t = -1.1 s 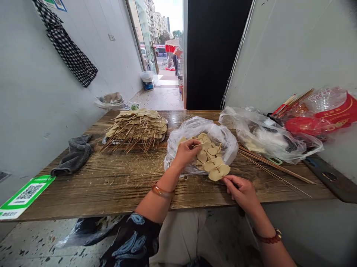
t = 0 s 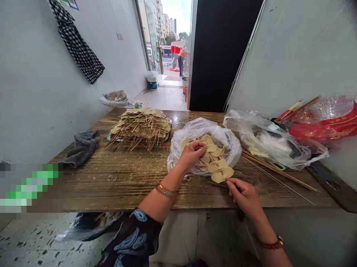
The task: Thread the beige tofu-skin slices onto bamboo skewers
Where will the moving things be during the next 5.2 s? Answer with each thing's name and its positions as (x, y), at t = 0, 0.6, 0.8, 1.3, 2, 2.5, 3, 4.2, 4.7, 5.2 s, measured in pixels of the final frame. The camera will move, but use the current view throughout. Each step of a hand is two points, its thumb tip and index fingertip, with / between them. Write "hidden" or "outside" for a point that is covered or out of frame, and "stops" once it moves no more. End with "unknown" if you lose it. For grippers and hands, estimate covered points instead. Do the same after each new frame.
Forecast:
bamboo skewer with tofu-skin slices: (220, 171) (220, 170) (221, 169) (216, 167) (215, 163) stops
dark smartphone: (334, 185) (334, 185) (334, 185) (334, 185) (334, 185) (334, 185) (328, 173) hidden (350, 181) (351, 181)
beige tofu-skin slice: (208, 147) (210, 150) (215, 151) (212, 152) hidden hidden hidden hidden hidden hidden
left hand: (209, 149)/(208, 147) (207, 153)/(210, 144) (212, 155)/(212, 144) (215, 154)/(212, 153) (215, 152)/(211, 148) (214, 151)/(210, 147) stops
right hand: (228, 182)/(224, 184) (228, 181)/(223, 185) (229, 180)/(224, 184) (225, 179)/(219, 183) (223, 177)/(217, 178) (310, 177)/(305, 172) (320, 178)/(338, 178) unknown

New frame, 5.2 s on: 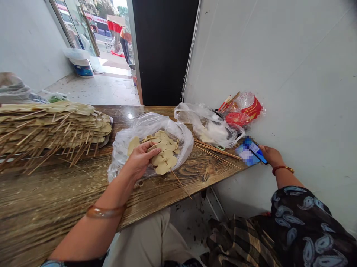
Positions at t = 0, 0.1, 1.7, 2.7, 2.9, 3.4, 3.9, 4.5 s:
bamboo skewer with tofu-skin slices: (165, 162) (165, 161) (163, 165) (161, 158) (155, 160) (156, 162) (158, 162) (160, 163)
dark smartphone: (256, 151) (256, 150) (246, 152) (252, 157) stops
left hand: (163, 150)/(160, 147) (163, 150)/(161, 146) (159, 150)/(159, 150) (139, 137)/(152, 141) (136, 137)/(154, 141) (151, 148)/(155, 145) (156, 149)/(158, 148) (156, 148)/(160, 147)
right hand: (259, 147)/(259, 149) (260, 146)/(260, 149) (246, 152)/(248, 154) (168, 175)/(164, 173) (162, 177)/(158, 174) (157, 178)/(157, 180) (159, 174)/(158, 179) (163, 175)/(161, 180)

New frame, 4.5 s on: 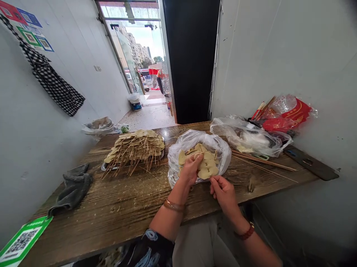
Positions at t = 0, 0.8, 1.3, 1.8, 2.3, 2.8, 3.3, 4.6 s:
bamboo skewer with tofu-skin slices: (208, 168) (227, 163) (226, 163) (215, 174) (213, 175) stops
beige tofu-skin slice: hidden hidden (202, 161) (194, 152) (194, 151) (196, 150) (197, 152) (199, 153)
left hand: (204, 154)/(205, 154) (201, 163)/(206, 159) (200, 164)/(202, 161) (196, 153)/(193, 151) (194, 152)/(192, 150) (196, 152)/(194, 151) (198, 153)/(195, 152) (197, 153)/(196, 153)
right hand: (211, 178)/(209, 183) (232, 175)/(228, 176) (230, 176)/(227, 177) (224, 184)/(222, 187) (222, 185)/(220, 188) stops

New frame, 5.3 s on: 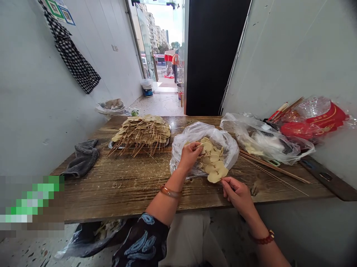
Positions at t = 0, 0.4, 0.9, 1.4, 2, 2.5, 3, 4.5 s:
bamboo skewer with tofu-skin slices: (215, 170) (215, 169) (217, 168) (218, 169) (211, 165) (212, 165) (216, 161) (211, 166)
left hand: (205, 147)/(204, 147) (205, 149)/(203, 150) (210, 151)/(207, 153) (209, 149)/(213, 150) (207, 147)/(209, 146) (209, 149)/(211, 148) (210, 149)/(215, 152) (205, 150)/(207, 151)

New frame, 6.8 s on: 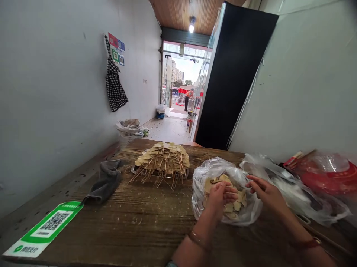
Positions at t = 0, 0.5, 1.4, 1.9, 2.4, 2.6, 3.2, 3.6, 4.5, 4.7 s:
thin bamboo skewer: hidden hidden hidden hidden hidden (273, 205) (277, 198) (242, 209) (250, 210) (252, 209)
left hand: (225, 180)/(230, 185) (224, 176)/(227, 178) (220, 177)/(224, 181) (220, 177)/(224, 182) (220, 177)/(224, 182) (220, 177)/(225, 182) (220, 176)/(225, 181) (221, 177)/(224, 180) (223, 190)/(225, 186) (228, 195)/(226, 192)
right hand: (250, 182)/(246, 177) (274, 202)/(267, 196) (276, 213)/(278, 219) (276, 210)/(276, 215) (274, 209)/(273, 212) (273, 209)/(272, 209) (276, 198)/(275, 198) (242, 209)/(238, 210) (252, 213)/(245, 210) (254, 211)/(247, 210)

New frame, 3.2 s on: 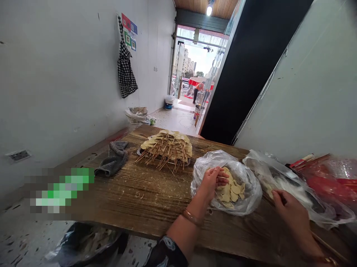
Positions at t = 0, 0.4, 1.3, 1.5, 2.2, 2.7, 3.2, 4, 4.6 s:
thin bamboo skewer: (274, 193) (238, 198) (245, 201) (247, 199) (246, 200) (246, 200) (246, 200) (246, 201) (242, 202)
left hand: (220, 166)/(224, 171) (221, 166)/(223, 170) (221, 180)/(223, 177) (225, 184)/(224, 182) (233, 179)/(227, 179) (228, 179)/(226, 180) (230, 188)/(229, 187) (225, 174)/(224, 176) (229, 179)/(227, 177)
right hand: (274, 193)/(273, 193) (237, 198)/(234, 199) (247, 203)/(240, 200) (249, 202)/(242, 200) (249, 202)/(242, 200) (248, 202)/(242, 200) (248, 202)/(241, 200) (248, 202)/(241, 200) (245, 204)/(238, 201)

